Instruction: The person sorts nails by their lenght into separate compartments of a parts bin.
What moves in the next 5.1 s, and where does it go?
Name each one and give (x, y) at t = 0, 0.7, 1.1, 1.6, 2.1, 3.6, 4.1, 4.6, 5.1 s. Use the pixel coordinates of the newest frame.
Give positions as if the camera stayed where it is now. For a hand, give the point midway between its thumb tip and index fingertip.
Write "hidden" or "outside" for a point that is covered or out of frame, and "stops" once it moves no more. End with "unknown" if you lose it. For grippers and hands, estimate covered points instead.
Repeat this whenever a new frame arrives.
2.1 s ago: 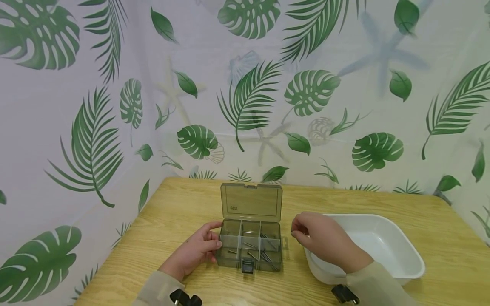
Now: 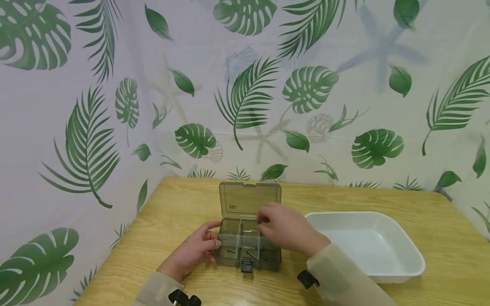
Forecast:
short dark nail: hidden (311, 247) (311, 247) (316, 250) (320, 252) (253, 226) hidden hidden hidden
right hand: (264, 221) (309, 225) (315, 240) (319, 244) (324, 242) (262, 220) (243, 218) (260, 218) (296, 220)

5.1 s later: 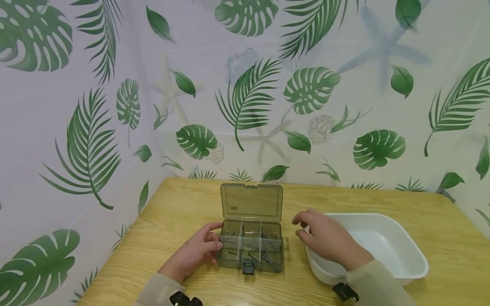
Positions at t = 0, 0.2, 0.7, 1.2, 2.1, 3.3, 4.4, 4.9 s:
short dark nail: (313, 241) (313, 241) (313, 241) (318, 249) (318, 252) (286, 230) hidden hidden
left hand: (233, 225) (233, 226) (233, 224) (233, 225) (233, 226) (233, 226) (231, 222) (228, 205)
right hand: (298, 222) (307, 224) (316, 237) (320, 241) (323, 245) (294, 225) (264, 222) (285, 209)

